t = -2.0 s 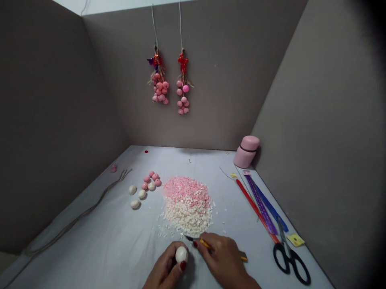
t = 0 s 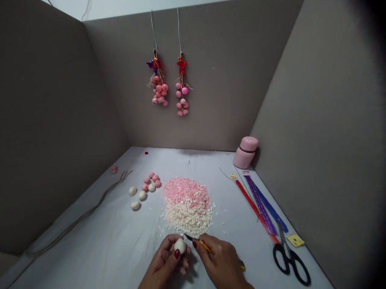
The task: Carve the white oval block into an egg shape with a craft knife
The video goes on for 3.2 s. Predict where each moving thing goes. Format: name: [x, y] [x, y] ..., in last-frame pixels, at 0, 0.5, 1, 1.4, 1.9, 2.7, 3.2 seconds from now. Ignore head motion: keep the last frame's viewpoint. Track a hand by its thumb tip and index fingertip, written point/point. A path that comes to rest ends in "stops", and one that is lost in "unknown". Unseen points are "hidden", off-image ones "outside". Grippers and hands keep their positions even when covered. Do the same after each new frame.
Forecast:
left hand: [180, 249]/[185, 244] [181, 250]/[180, 240] [179, 249]/[182, 235] [180, 253]/[181, 235] [181, 253]/[180, 244] [181, 253]/[179, 248] [182, 252]/[180, 247]
right hand: [198, 239]/[201, 254] [195, 243]/[200, 259] [193, 245]/[198, 260] [192, 249]/[197, 263] [192, 249]/[197, 263] [194, 246]/[196, 261] [197, 239]/[199, 254]

